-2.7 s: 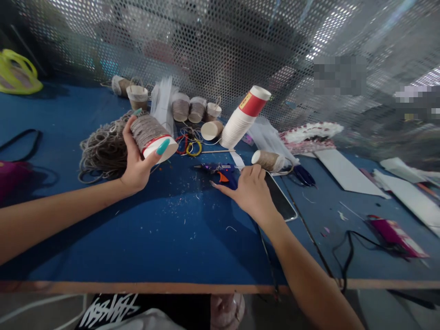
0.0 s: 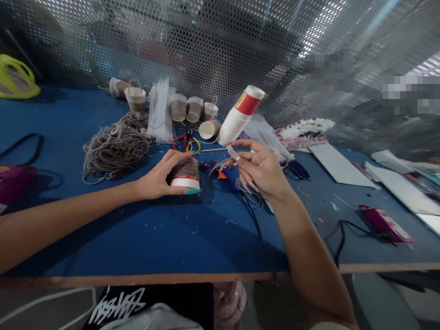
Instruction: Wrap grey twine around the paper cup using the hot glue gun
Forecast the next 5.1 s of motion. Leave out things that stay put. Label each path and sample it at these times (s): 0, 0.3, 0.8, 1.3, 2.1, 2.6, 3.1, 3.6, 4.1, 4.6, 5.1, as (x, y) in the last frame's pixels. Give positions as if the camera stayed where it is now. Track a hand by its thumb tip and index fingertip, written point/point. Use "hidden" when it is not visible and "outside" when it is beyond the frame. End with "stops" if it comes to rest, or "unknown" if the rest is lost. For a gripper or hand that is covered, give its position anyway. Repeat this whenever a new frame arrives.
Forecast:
grey twine strand: (221, 165) (219, 168) (214, 176) (210, 171) (197, 183) stops
left hand: (190, 190)/(193, 153) (189, 192)/(195, 159) (187, 203)/(197, 160) (191, 204)/(196, 151) (174, 176)/(195, 152) (179, 180)/(197, 152) (181, 185)/(196, 152) stops
right hand: (231, 155)/(231, 148) (235, 162)/(227, 165) (210, 178)/(226, 175) (215, 171)/(219, 153) (201, 185)/(196, 167) (200, 183)/(197, 163) stops

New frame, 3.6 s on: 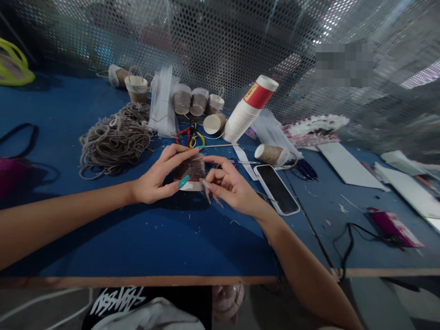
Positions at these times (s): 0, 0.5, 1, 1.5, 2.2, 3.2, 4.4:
twine-wrapped paper cup with red stripe: (192, 173) (192, 173) (191, 172) (191, 172) (190, 170) (191, 170) (175, 146)
grey twine strand: (201, 182) (200, 181) (200, 180) (200, 181) (202, 179) (211, 181) (200, 188)
left hand: (184, 184)/(201, 149) (183, 181)/(202, 149) (183, 182)/(201, 149) (184, 182)/(202, 150) (184, 180)/(199, 150) (189, 197)/(187, 139) (168, 178)/(154, 131)
right hand: (204, 184)/(201, 161) (202, 183)/(199, 161) (202, 182)/(199, 160) (202, 183)/(198, 160) (207, 180)/(202, 160) (219, 172)/(218, 161) (215, 168)/(234, 172)

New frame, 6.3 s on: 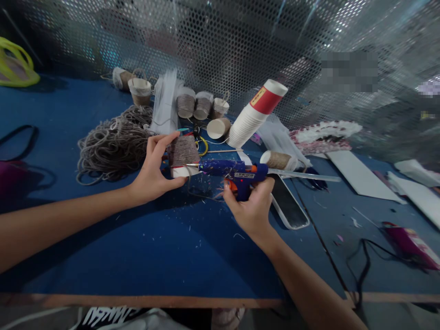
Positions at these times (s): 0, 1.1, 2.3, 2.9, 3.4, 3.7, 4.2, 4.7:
twine-wrapped paper cup with red stripe: (184, 156) (187, 154) (187, 152) (185, 151) (185, 151) (187, 159) (184, 174) (185, 178)
blue hot glue gun: (237, 173) (240, 173) (247, 168) (249, 166) (243, 163) (238, 165) (233, 171) (232, 173)
left hand: (188, 176)/(180, 134) (184, 176)/(177, 138) (187, 175)/(173, 139) (187, 175)/(172, 138) (187, 176)/(172, 135) (188, 182)/(182, 136) (188, 188)/(194, 146) (188, 189)/(191, 145)
right hand: (224, 182)/(248, 181) (227, 182)/(249, 180) (233, 179)/(257, 178) (236, 177)/(259, 176) (230, 175)/(255, 175) (229, 167)/(246, 170) (234, 175)/(253, 173) (269, 182)/(270, 178)

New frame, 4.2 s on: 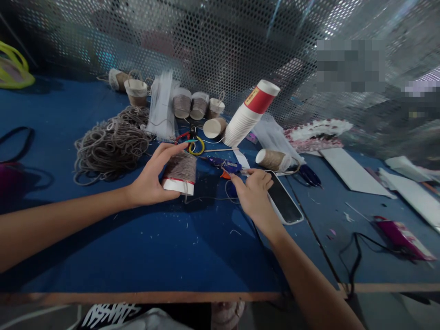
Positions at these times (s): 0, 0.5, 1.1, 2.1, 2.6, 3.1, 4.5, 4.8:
twine-wrapped paper cup with red stripe: (181, 172) (182, 177) (182, 176) (183, 174) (185, 174) (185, 174) (192, 180) (191, 178)
left hand: (185, 186)/(190, 145) (184, 187)/(187, 144) (185, 189)/(186, 148) (187, 191)/(196, 141) (203, 198)/(194, 203) (190, 126)/(169, 137) (192, 193)/(199, 159) (193, 193)/(196, 154)
right hand: (230, 173)/(248, 171) (263, 179)/(264, 175) (239, 177)/(232, 183) (227, 171)/(222, 166) (205, 201)/(221, 166) (230, 168)/(229, 164) (193, 201)/(216, 170) (200, 198)/(220, 170)

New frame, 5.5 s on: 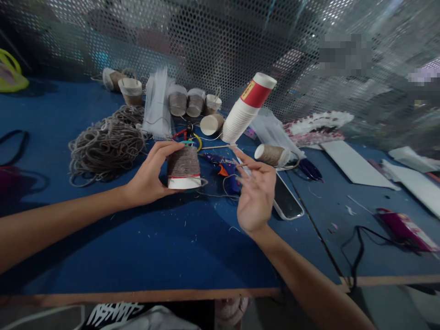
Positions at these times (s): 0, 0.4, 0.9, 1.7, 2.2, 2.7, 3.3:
grey twine strand: (212, 195) (195, 183) (199, 182) (206, 189) stops
right hand: (240, 177)/(249, 167) (216, 209)/(208, 201) (220, 201)/(209, 199) (240, 185)/(228, 188) (220, 204)/(211, 203) (235, 175)/(225, 187) (231, 185)/(222, 201)

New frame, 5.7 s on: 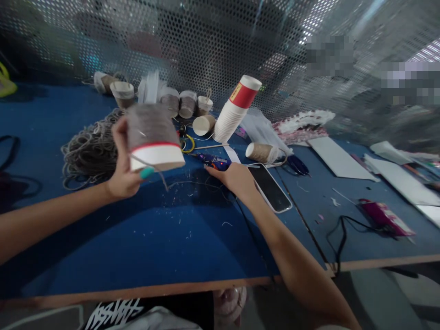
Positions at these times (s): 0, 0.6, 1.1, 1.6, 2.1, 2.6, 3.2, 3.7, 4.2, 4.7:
blue hot glue gun: (217, 164) (232, 152) (220, 163) (220, 162) (220, 163) (222, 163) (225, 160) (228, 159) (228, 159) (223, 159)
right hand: (206, 166)/(221, 175) (217, 161)/(237, 159) (211, 174)/(230, 166) (212, 174)/(231, 168) (214, 175)/(231, 169) (215, 175)/(232, 167) (218, 173)/(236, 167) (221, 173)/(237, 165) (221, 171)/(238, 165) (212, 169)/(233, 167)

